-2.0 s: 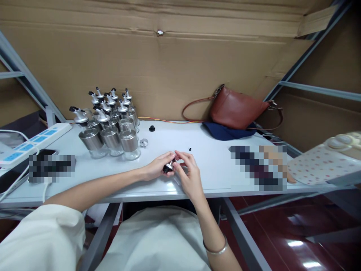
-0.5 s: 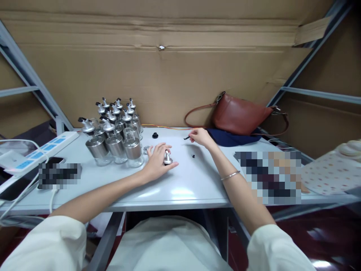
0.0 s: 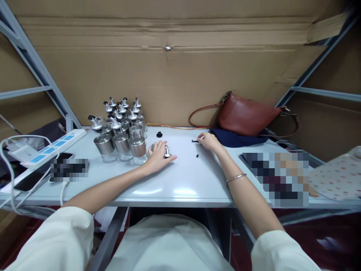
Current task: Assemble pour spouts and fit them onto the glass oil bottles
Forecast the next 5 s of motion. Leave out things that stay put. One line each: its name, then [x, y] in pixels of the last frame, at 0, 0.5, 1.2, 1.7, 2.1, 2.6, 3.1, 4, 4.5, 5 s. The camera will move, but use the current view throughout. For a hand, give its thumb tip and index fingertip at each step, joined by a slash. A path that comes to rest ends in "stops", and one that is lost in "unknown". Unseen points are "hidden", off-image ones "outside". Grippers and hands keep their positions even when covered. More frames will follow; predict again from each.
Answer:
steel pour spout: [167, 153] [167, 152] [172, 158] [173, 159] [174, 154] [175, 151] [172, 148] [172, 148] [175, 150] [178, 150]
small black spout tip: [166, 146] [167, 145] [171, 150] [173, 149] [175, 148] [178, 147] [187, 142] [195, 157] stops
left hand: [175, 156]/[169, 151] [175, 156]/[170, 149] [181, 163]/[177, 140] [182, 166]/[180, 142] [177, 157]/[180, 144] [179, 154]/[174, 153] [171, 146]/[169, 151] [172, 147]/[170, 149] [178, 155]/[172, 149] [176, 155]/[174, 149]
right hand: [199, 140]/[197, 140] [195, 160]/[194, 156] [180, 149]/[179, 153] [174, 154]/[178, 160] [175, 146]/[180, 157] [176, 141]/[185, 150] [189, 143]/[189, 144] [197, 159]/[194, 156] [188, 144]/[190, 149] [180, 147]/[184, 154]

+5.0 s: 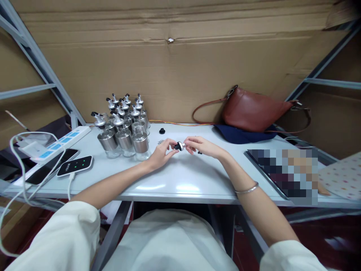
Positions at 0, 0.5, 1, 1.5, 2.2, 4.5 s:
steel pour spout: [181, 146] [178, 142] [184, 130] [187, 130] [172, 143] hidden
black rubber stopper: [177, 147] [175, 141] [171, 122] [171, 126] [170, 131] [170, 131]
left hand: [178, 151]/[177, 146] [174, 140]/[171, 146] [170, 119]/[168, 129] [175, 128]/[174, 128] [167, 135]/[166, 131] [161, 145]/[163, 143]
right hand: [183, 143]/[187, 150] [178, 142]/[182, 151] [187, 130]/[183, 139] [190, 130]/[188, 136] [176, 144]/[176, 145] [146, 128]/[143, 110]

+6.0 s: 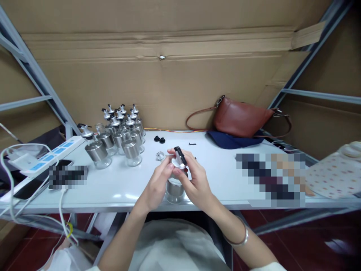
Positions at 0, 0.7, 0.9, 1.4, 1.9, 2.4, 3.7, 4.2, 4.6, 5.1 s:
glass oil bottle with steel sleeve: [175, 188] [177, 189] [179, 189] [181, 190] [180, 189] [181, 182] [112, 149] [113, 153] stops
steel pour spout: [179, 160] [180, 162] [181, 162] [183, 160] [182, 154] [184, 145] [184, 173] [181, 179] [178, 180] [177, 187]
black flip lever: [180, 154] [183, 155] [185, 156] [188, 154] [185, 146] [185, 137] [186, 167] [186, 175] [182, 173] [182, 179]
black rubber stopper: hidden hidden hidden hidden [180, 162] [184, 152] [183, 180] [177, 183] [176, 186] [175, 192]
left hand: [172, 161]/[181, 153] [176, 168]/[181, 151] [175, 167]/[180, 151] [175, 164]/[181, 152] [177, 164]/[181, 153] [177, 166]/[182, 156] [110, 140]/[99, 131] [180, 188]/[180, 177] [180, 187]/[179, 180] [183, 194]/[181, 186]
right hand: [174, 168]/[169, 152] [179, 169]/[172, 156] [180, 170]/[173, 156] [179, 166]/[176, 155] [182, 158]/[174, 151] [194, 139]/[177, 145] [185, 173]/[179, 170] [178, 181]/[178, 178] [180, 181]/[179, 168] [179, 181]/[173, 180]

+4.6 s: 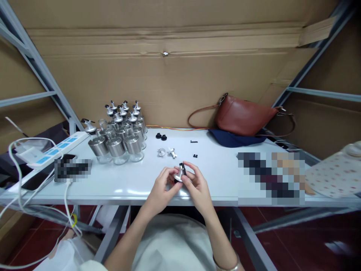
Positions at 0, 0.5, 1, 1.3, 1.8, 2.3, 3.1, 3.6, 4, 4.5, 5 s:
steel pour spout: [179, 175] [178, 182] [179, 183] [172, 172] [179, 172] [179, 136] [179, 138] [181, 143] [180, 142] [174, 142] [175, 144]
black flip lever: [183, 169] [183, 174] [183, 180] [191, 172] [197, 144] [194, 143] hidden hidden hidden [192, 144] [192, 144]
small black spout tip: hidden hidden hidden [172, 165] [179, 164] [180, 128] [185, 137] [187, 137] [188, 137] [189, 138] [191, 141]
black rubber stopper: [177, 181] [176, 187] [176, 183] [177, 181] [178, 178] [177, 140] [174, 138] hidden hidden hidden hidden
left hand: [181, 182]/[180, 175] [184, 189]/[182, 181] [186, 187]/[185, 190] [177, 175]/[177, 178] [184, 175]/[182, 173] [183, 141]/[179, 134] [176, 143]/[179, 135] [182, 148]/[181, 142] [180, 144]/[180, 144] [173, 138]/[173, 141] [177, 142]/[176, 144]
right hand: [181, 176]/[181, 164] [181, 176]/[175, 175] [187, 171]/[179, 175] [194, 167]/[187, 170] [203, 143]/[199, 144] [195, 142]/[195, 139] [188, 133]/[185, 138] [183, 138]/[190, 147] [181, 137]/[188, 146] [189, 140]/[192, 139] [191, 143]/[192, 142]

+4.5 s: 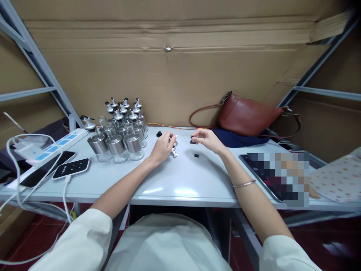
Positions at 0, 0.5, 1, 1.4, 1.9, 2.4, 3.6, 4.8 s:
steel pour spout: [175, 141] [177, 143] [177, 143] [178, 142] [177, 141] [184, 139] [180, 140] [183, 132]
small black spout tip: [191, 137] [193, 141] [196, 152] stops
black rubber stopper: hidden hidden hidden hidden [172, 142] [181, 139] [177, 139] [160, 127]
left hand: [174, 137]/[174, 140] [179, 142]/[177, 143] [179, 142]/[177, 144] [177, 141]/[179, 140] [178, 142]/[177, 136] [180, 142]/[181, 139] [175, 136]/[172, 142] [158, 130]/[161, 127]
right hand: [191, 139]/[193, 138] [193, 142]/[194, 141] [197, 154]/[196, 153] [192, 142]/[193, 144] [179, 143]/[181, 143] [185, 134]/[187, 143] [181, 138]/[182, 147] [186, 132]/[185, 139]

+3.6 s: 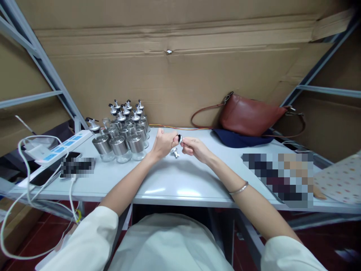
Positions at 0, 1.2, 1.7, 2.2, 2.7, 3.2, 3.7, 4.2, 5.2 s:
steel pour spout: [182, 140] [184, 133] [181, 137] [176, 158] [173, 159] stops
black rubber stopper: [179, 139] [161, 128] [163, 144] [166, 139] stops
glass oil bottle with steel sleeve: [103, 145] [103, 145] [103, 145] [103, 145] [103, 145] [103, 149] [103, 154] [155, 170] [182, 184]
steel pour spout with black lever: [94, 125] [94, 125] [94, 125] [94, 125] [94, 125] [94, 125] [90, 137] [151, 145] [186, 158]
left hand: [177, 136]/[174, 142] [160, 130]/[163, 127] [158, 142]/[163, 141] [166, 143]/[168, 145] [176, 149]/[174, 151] [105, 125]/[85, 117] [98, 135]/[90, 132] [155, 151]/[151, 142] [187, 167]/[188, 153]
right hand: [182, 138]/[184, 147] [188, 132]/[187, 139] [183, 139]/[182, 140] [184, 158]/[180, 155] [179, 159]/[175, 153] [179, 150]/[175, 144] [175, 154]/[171, 148] [181, 160]/[176, 146] [189, 161]/[177, 159]

